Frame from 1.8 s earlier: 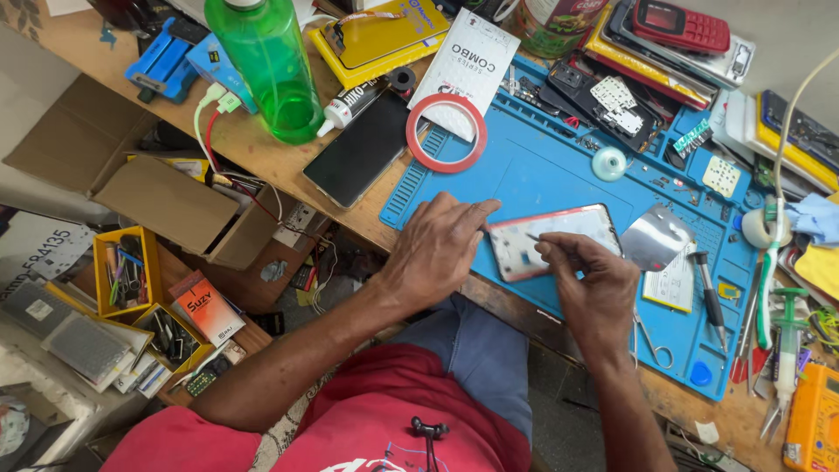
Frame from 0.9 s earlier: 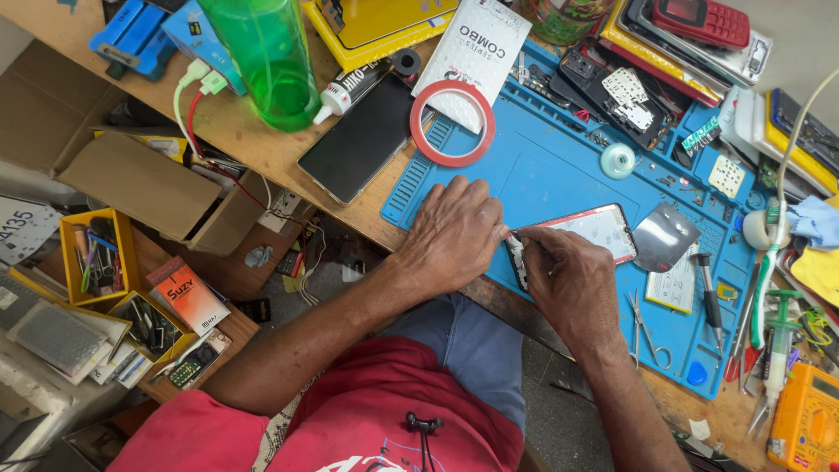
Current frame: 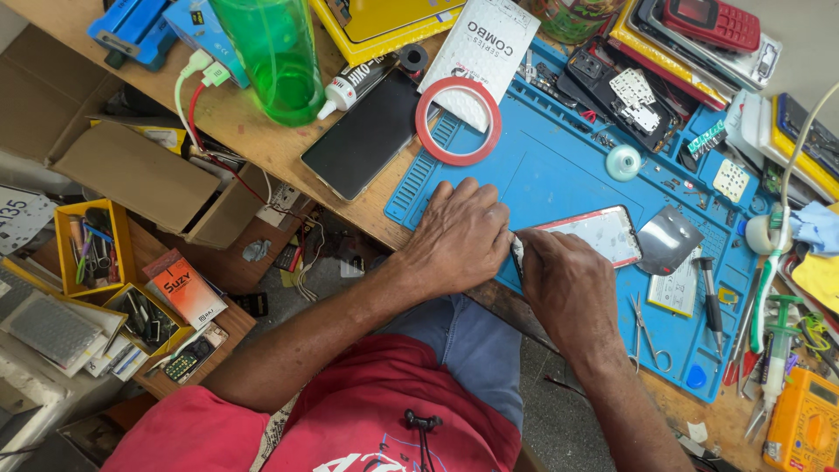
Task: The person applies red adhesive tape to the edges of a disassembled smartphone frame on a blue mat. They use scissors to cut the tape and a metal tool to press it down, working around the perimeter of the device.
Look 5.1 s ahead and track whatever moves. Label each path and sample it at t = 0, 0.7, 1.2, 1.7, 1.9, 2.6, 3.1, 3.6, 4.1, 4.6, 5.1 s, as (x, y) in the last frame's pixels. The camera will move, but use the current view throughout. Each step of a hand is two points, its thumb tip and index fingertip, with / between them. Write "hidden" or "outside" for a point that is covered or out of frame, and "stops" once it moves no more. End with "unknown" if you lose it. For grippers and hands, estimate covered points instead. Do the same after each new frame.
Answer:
left hand: (506, 235)/(490, 234) (513, 290)/(516, 244) (502, 294)/(518, 251) (496, 293)/(520, 252) (502, 280)/(513, 247) (494, 239)/(496, 230) (500, 233)/(493, 230) (533, 296)/(507, 186) (524, 279)/(505, 194) (504, 228)/(489, 222) (489, 226)/(476, 222)
right hand: (529, 249)/(523, 235) (521, 238)/(515, 231) (522, 237)/(513, 231) (529, 243)/(518, 233) (549, 240)/(539, 227) (539, 243)/(525, 232) (530, 240)/(520, 235) (527, 241)/(514, 234) (555, 233)/(549, 214) (543, 241)/(543, 229) (541, 239)/(545, 228)

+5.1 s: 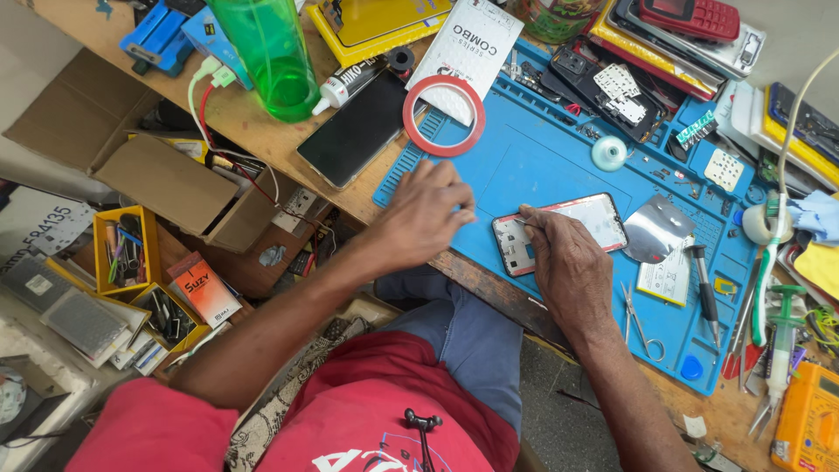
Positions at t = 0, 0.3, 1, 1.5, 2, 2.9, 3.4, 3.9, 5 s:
smartphone frame with red taped edges: (560, 233) (560, 233) (556, 241) (570, 237) (554, 263) (565, 263) stops
small metal scalpel blade: (519, 216) (562, 219) hidden hidden (663, 266) stops
left hand: (474, 218)/(463, 215) (455, 200)/(456, 211) (436, 280)/(421, 283) (414, 306)/(405, 323) (455, 327)/(473, 337) (444, 327)/(469, 325) (452, 307)/(458, 309) (443, 263)/(438, 265) (344, 285)/(350, 274)
right hand: (525, 229)/(528, 219) (574, 228)/(575, 217) (580, 285)/(574, 218) (563, 283)/(576, 188) (534, 296)/(562, 262) (478, 343)/(492, 337) (455, 355)/(474, 316) (445, 367)/(491, 300) (710, 271)/(744, 235)

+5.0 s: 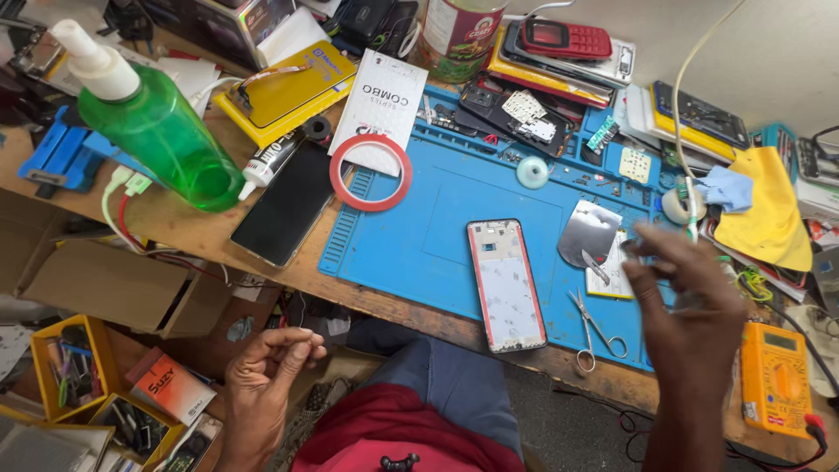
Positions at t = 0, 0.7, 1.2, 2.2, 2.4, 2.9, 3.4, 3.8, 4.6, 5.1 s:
red adhesive tape roll: (370, 172) (370, 172) (370, 172) (370, 172) (370, 172) (370, 172) (370, 172) (370, 172) (381, 183) (417, 230)
left hand: (305, 349)/(309, 337) (292, 337)/(299, 352) (310, 348)/(315, 341) (336, 355)/(325, 352) (342, 360)/(337, 350) (319, 352)/(322, 373) (293, 338)/(293, 335) (294, 354)/(298, 354) (343, 369)/(343, 335) (374, 233)/(369, 211)
right hand: (622, 267)/(639, 231) (564, 320)/(563, 292) (605, 312)/(615, 294) (603, 320)/(610, 314) (604, 321)/(614, 312) (602, 321)/(610, 310) (606, 321)/(612, 315) (599, 286)/(606, 272) (398, 169)/(405, 146) (448, 234)/(460, 212)

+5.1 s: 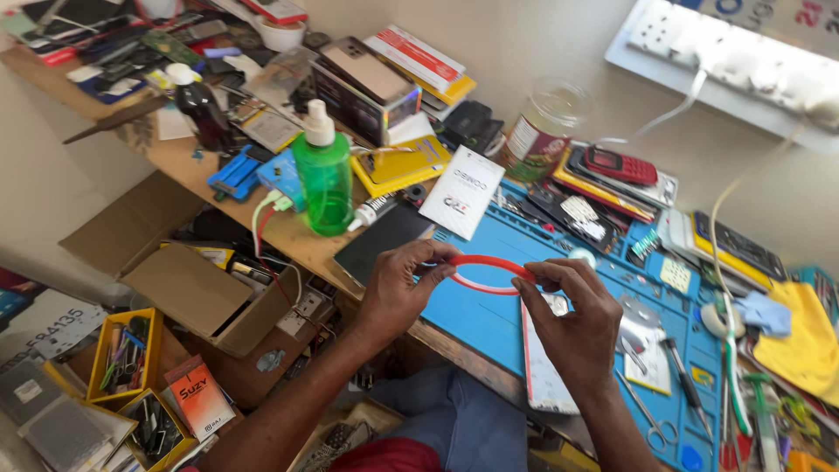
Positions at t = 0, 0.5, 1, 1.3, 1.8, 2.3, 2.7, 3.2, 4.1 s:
red adhesive tape roll: (489, 274) (499, 284) (501, 287) (504, 294) (508, 294) (510, 292) hidden hidden hidden
left hand: (456, 267)/(455, 250) (464, 276)/(465, 266) (521, 327)/(523, 248) (518, 332)/(528, 260) (510, 338)/(527, 249) (513, 300)/(527, 279) (534, 284)/(534, 274) (527, 279)/(520, 277) (524, 272)/(518, 269)
right hand: (516, 280)/(530, 264) (539, 300)/(545, 284) (527, 305)/(533, 288) (530, 311)/(531, 291) (543, 299)/(544, 290) (556, 276)/(551, 276) (577, 275)/(575, 277) (565, 289)/(570, 290) (562, 291)/(567, 295)

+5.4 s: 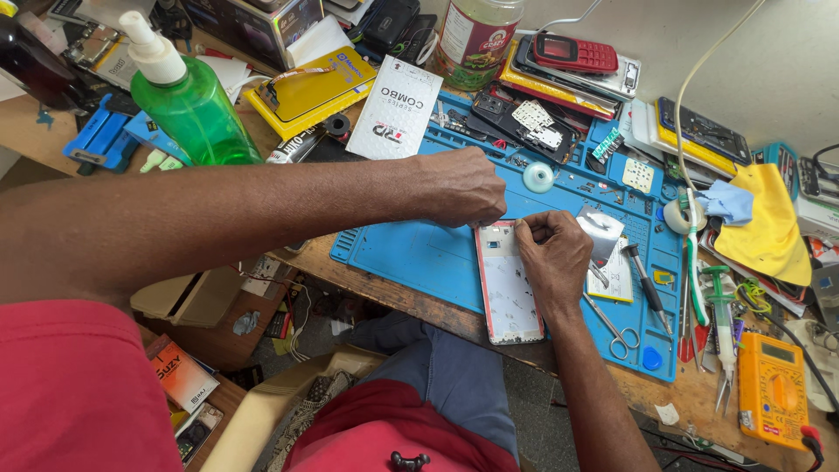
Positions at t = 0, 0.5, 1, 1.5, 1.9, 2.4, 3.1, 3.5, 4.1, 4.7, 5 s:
small metal scalpel blade: (599, 274) (599, 274) (599, 274) (599, 274) (599, 274) (599, 274) (599, 274) hidden hidden (484, 223) (478, 217)
right hand: (520, 224)/(525, 227) (520, 225)/(524, 227) (519, 224)/(525, 227) (521, 225)/(527, 224) (521, 225)/(526, 223) (522, 226)/(535, 231) (513, 242)/(492, 222) (601, 255)/(592, 237) (612, 258)/(610, 246) (499, 227)/(503, 220) (492, 224)/(492, 216)

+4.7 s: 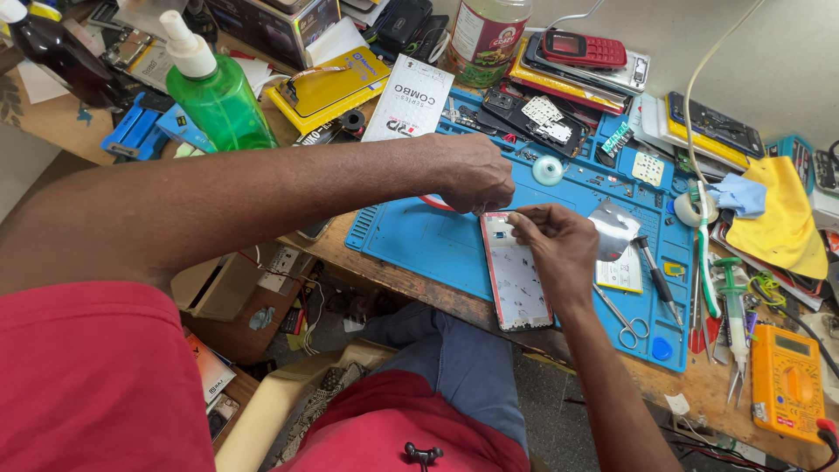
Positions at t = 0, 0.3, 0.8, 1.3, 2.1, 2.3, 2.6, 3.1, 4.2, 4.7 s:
left hand: (476, 204)/(480, 204) (473, 203)/(489, 204) (467, 203)/(487, 214) (461, 192)/(487, 215) (462, 191)/(483, 214) (463, 192)/(468, 206) (460, 189)/(471, 206) (454, 188)/(474, 216) stops
right hand: (514, 218)/(519, 211) (508, 215)/(508, 208) (508, 213)/(506, 204) (505, 212)/(502, 205) (500, 212)/(497, 204) (500, 210)/(493, 206) (500, 213)/(490, 206) (497, 211)/(495, 211) (501, 206)/(501, 200) (499, 211)/(494, 204)

